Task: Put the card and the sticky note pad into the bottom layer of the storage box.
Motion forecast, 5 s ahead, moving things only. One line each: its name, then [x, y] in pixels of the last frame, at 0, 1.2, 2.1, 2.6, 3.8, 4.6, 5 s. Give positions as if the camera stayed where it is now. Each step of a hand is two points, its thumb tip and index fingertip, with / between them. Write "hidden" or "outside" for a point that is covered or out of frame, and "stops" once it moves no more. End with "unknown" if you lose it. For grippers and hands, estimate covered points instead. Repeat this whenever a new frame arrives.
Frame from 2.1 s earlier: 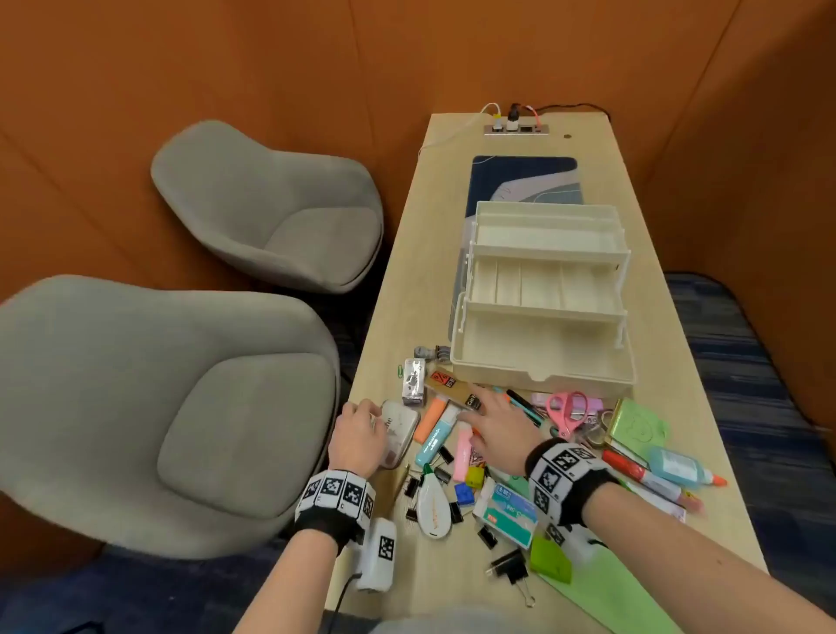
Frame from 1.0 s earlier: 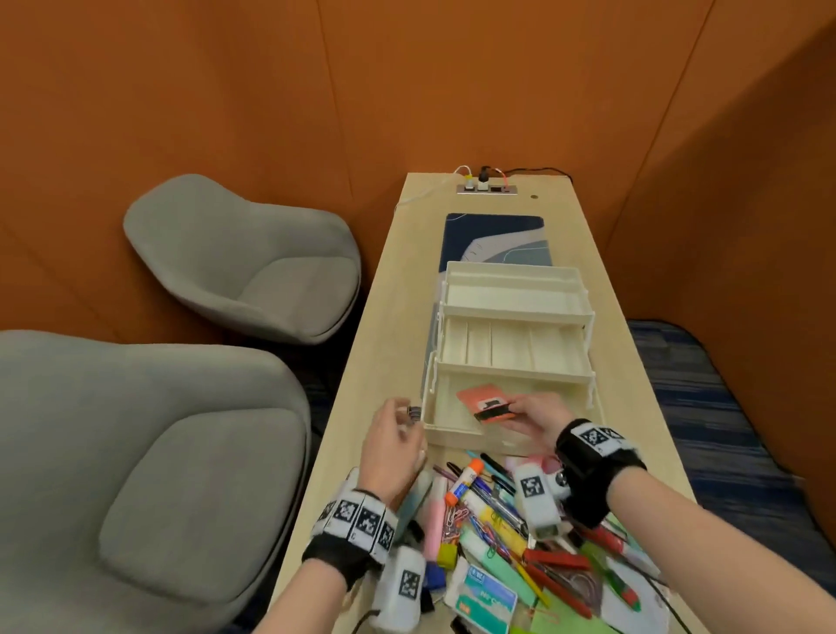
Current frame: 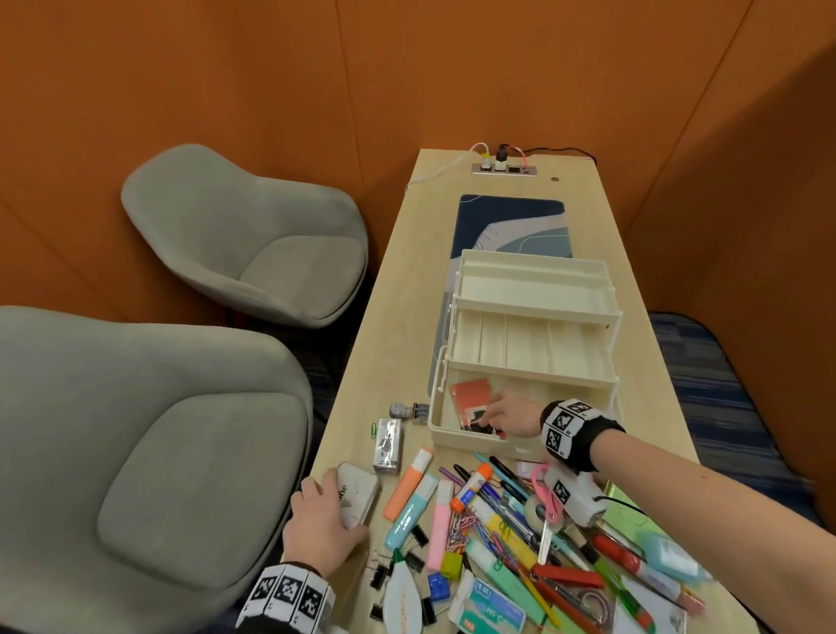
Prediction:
white Artline stamp pad tin: [357, 493] [491, 403] [462, 394] stops
left hand: [369, 518]/[335, 465] [486, 421]/[462, 382] [502, 424]/[478, 429] [498, 421]/[464, 427] [518, 547]/[510, 542] [561, 567]/[561, 551] [565, 563]/[565, 546]
right hand: [495, 416]/[484, 416] [499, 407]/[497, 413] [488, 398]/[472, 398] [521, 385]/[503, 385] [625, 528]/[622, 504] outside outside

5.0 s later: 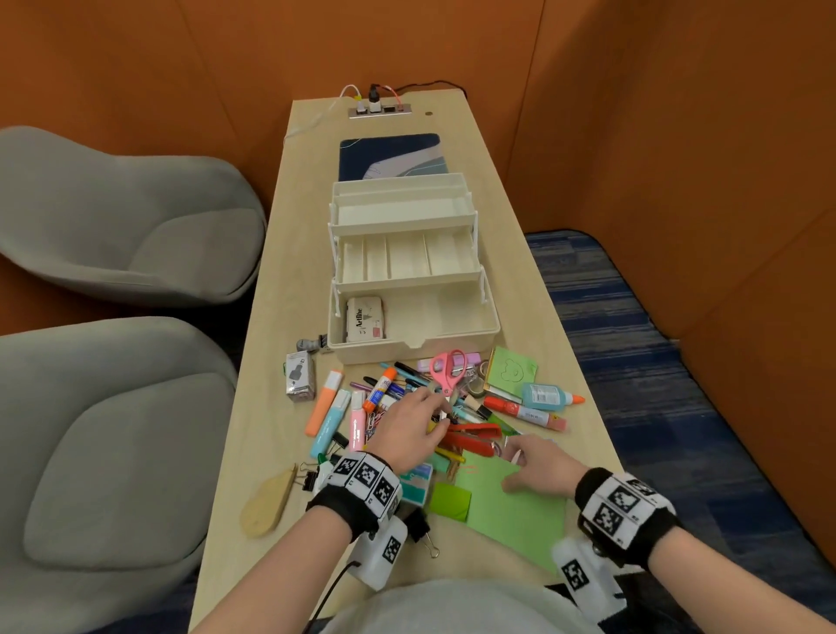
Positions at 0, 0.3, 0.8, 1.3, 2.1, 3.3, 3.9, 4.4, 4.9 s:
large green paper pad: [513, 510] [536, 457] [472, 406] [324, 369] [459, 436] [436, 390] [434, 344] [413, 327] [439, 395]
green sticky note pad with cartoon drawing: [511, 371] [511, 371] [505, 362] [509, 364] [421, 388] [386, 378] [376, 368] [366, 365] [384, 381]
white note pad in clear wrap: [529, 449] [529, 449] [529, 449] [529, 449] hidden [552, 455] [425, 383] [427, 361] [409, 346]
left hand: [450, 414]/[451, 404] [474, 400]/[467, 394] [427, 388]/[426, 384] [273, 368]/[276, 362] [418, 366]/[421, 367] [365, 366]/[371, 358] [351, 369]/[374, 361] [340, 366]/[363, 356] [368, 368]/[381, 357]
right hand: [500, 484]/[503, 461] [516, 426]/[515, 419] [506, 347]/[504, 354] [507, 381]/[515, 349] [421, 370]/[414, 360] [552, 437]/[546, 417] [443, 376]/[444, 359] [445, 368]/[444, 356] [434, 341]/[426, 327]

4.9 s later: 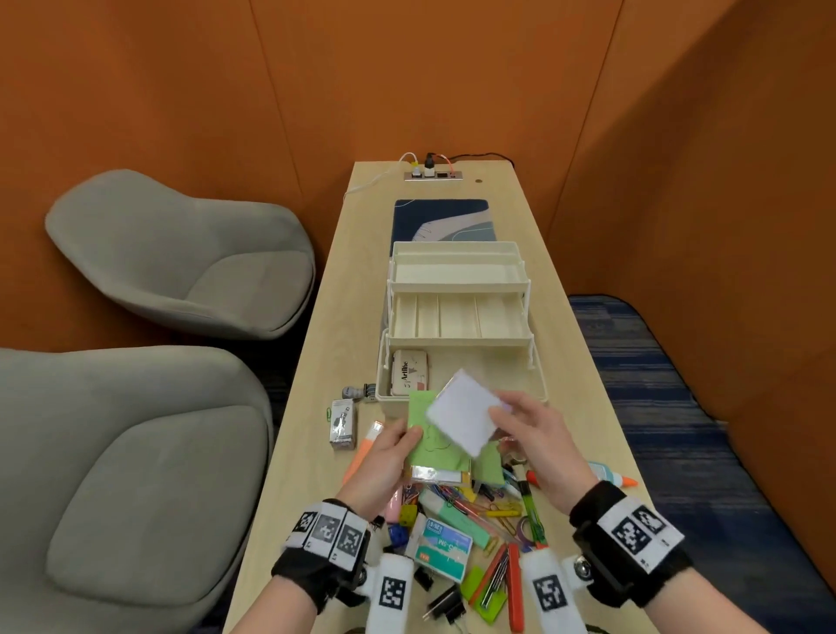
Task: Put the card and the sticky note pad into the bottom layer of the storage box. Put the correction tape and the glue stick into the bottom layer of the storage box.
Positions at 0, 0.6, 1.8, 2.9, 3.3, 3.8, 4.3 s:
large green paper pad: [485, 461] [488, 473] [482, 388] [483, 366] [487, 377] stops
green sticky note pad with cartoon drawing: [432, 442] [440, 405] [459, 395] hidden hidden hidden hidden
white note pad in clear wrap: [466, 412] [440, 443] [433, 376] [457, 370] [453, 372] [448, 368] [448, 367]
left hand: [420, 428]/[433, 417] [426, 424]/[437, 415] [427, 386]/[431, 385] [452, 383]/[444, 384] [468, 398]/[450, 391] [466, 394]/[440, 392] [452, 367]/[453, 372]
right hand: [493, 410]/[485, 394] [470, 414]/[468, 410] [507, 385]/[503, 401] [494, 376]/[493, 368] [477, 371]/[473, 359] [479, 375]/[475, 363] [493, 367]/[479, 363]

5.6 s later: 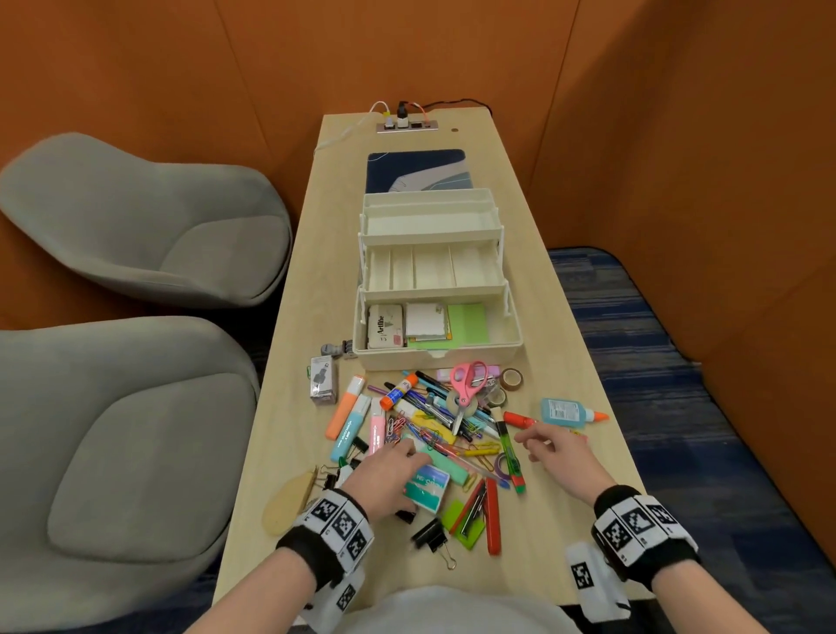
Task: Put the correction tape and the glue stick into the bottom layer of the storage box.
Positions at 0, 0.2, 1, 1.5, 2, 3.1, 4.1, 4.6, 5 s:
teal and white plastic box: [426, 485] [413, 459] [374, 391] [350, 400] [339, 391] [476, 312] [463, 313] stops
green and black brush pen: [508, 451] [508, 451] [571, 398] [493, 486] [464, 438] [548, 448] [555, 445] [545, 463] [582, 420]
red stapler: [491, 515] [491, 515] [491, 515] [497, 521] [508, 499] [508, 499] [508, 499] [511, 491] [515, 456]
left hand: [416, 500]/[432, 454] [412, 478]/[417, 426] [379, 414]/[366, 368] [356, 425]/[340, 380] [343, 407]/[323, 370] [478, 314]/[454, 323] [508, 320]/[483, 317] [491, 477]/[511, 441] [526, 455]/[521, 418]
right hand: [529, 440]/[514, 440] [540, 440]/[525, 440] [566, 411]/[559, 408] [479, 509]/[498, 493] [453, 447]/[452, 449] [515, 428]/[518, 412] [529, 446]/[528, 438] [534, 477]/[526, 462] [577, 418]/[570, 410]

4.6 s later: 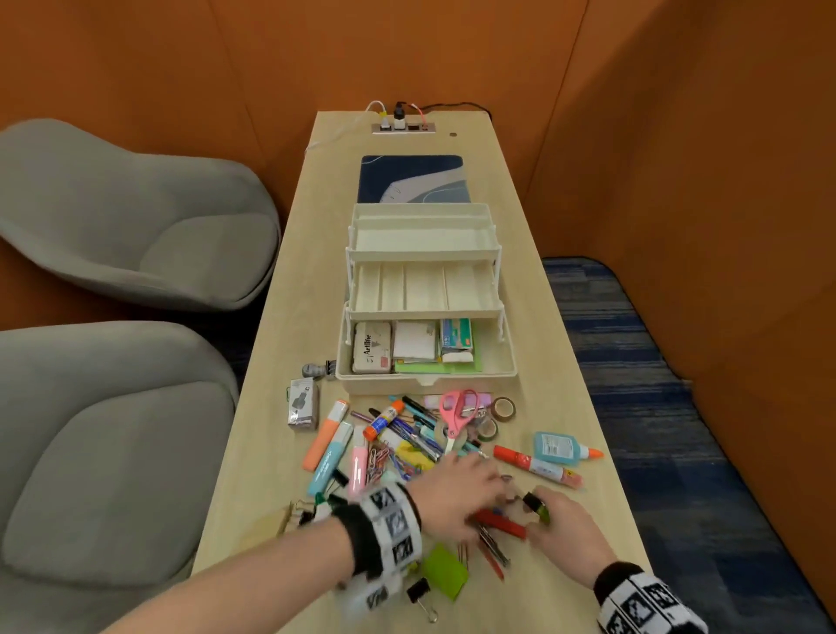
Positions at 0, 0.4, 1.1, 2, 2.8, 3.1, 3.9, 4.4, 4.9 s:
green and black brush pen: [536, 505] [578, 461] [552, 389] [553, 407] [559, 407] [552, 412] [508, 346] [491, 340] [486, 348]
red stapler: [498, 523] [504, 486] [487, 338] [478, 340] [480, 337] [481, 339] [481, 333] [478, 336] [477, 343]
left hand: [478, 526]/[501, 485] [517, 506]/[512, 461] [502, 328]/[473, 337] [478, 361]/[475, 332] [492, 345]/[476, 344] [489, 347]/[472, 343] [481, 350]/[478, 347] [454, 356]/[486, 345] [453, 358]/[473, 351]
right hand: [524, 526]/[516, 507] [572, 465]/[566, 455] [552, 402]/[536, 394] [554, 421]/[536, 416] [560, 423]/[540, 417] [554, 429]/[537, 423] [505, 350]/[502, 355] [493, 357]/[486, 350] [492, 352]/[490, 350]

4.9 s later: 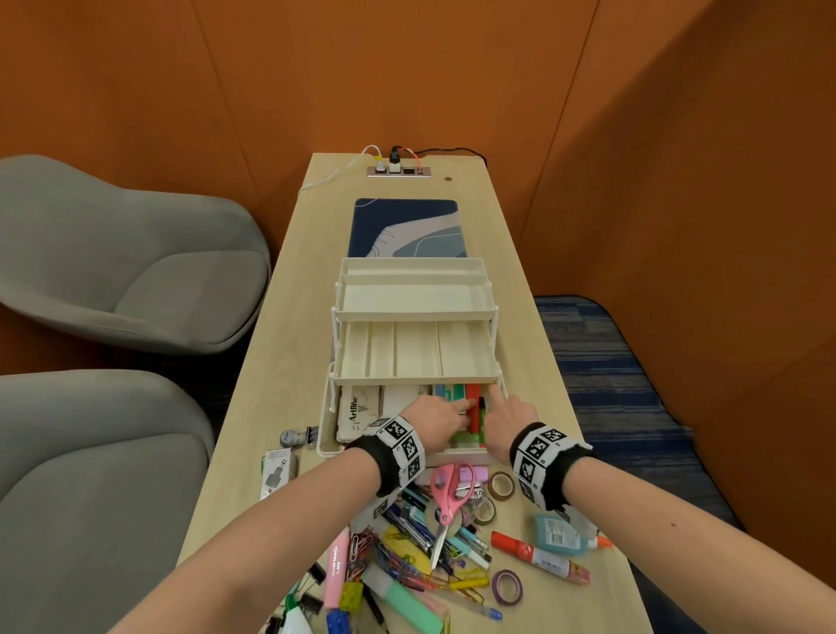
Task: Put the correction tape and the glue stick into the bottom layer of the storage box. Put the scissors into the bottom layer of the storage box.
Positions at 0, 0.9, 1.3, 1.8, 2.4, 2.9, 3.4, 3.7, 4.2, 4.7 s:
pink-handled scissors: [448, 501] [448, 501] [448, 501] [449, 507] [550, 600] [571, 595] [547, 577] [539, 558] [563, 533] [561, 501]
black marker: hidden hidden [407, 493] [407, 493] [407, 493] [407, 493] [407, 493] [472, 493] [490, 429] hidden
left hand: [448, 427]/[469, 418] [440, 423]/[451, 420] [299, 577]/[312, 572] [285, 580]/[298, 572] [417, 617]/[429, 584] [423, 576]/[444, 546] [438, 559]/[457, 541] [463, 507]/[478, 484] [485, 437]/[494, 427] [490, 420]/[510, 414]
right hand: [489, 422]/[488, 416] [558, 584]/[546, 576] [486, 596]/[484, 610] [431, 545]/[445, 566] outside/[552, 624] outside/[554, 598] [526, 625]/[528, 580] [523, 601]/[521, 572] [540, 568]/[544, 549] [544, 534]/[545, 529]

